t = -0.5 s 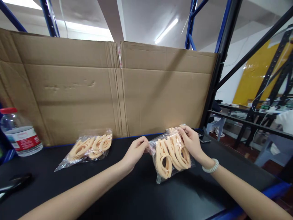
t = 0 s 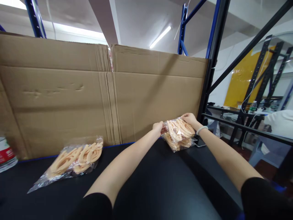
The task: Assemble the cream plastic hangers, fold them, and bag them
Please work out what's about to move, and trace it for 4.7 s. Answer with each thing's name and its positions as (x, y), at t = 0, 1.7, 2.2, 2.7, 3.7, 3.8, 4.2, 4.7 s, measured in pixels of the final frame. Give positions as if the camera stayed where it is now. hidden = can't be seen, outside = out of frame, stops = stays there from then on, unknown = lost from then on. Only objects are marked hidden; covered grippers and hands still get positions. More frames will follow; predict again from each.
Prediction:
clear bag of folded cream hangers: (179, 130) (174, 139) stops
clear bag of folded cream hangers: (74, 158) (76, 163) (75, 163) (79, 162) (115, 179) (117, 187) (124, 191) (123, 185)

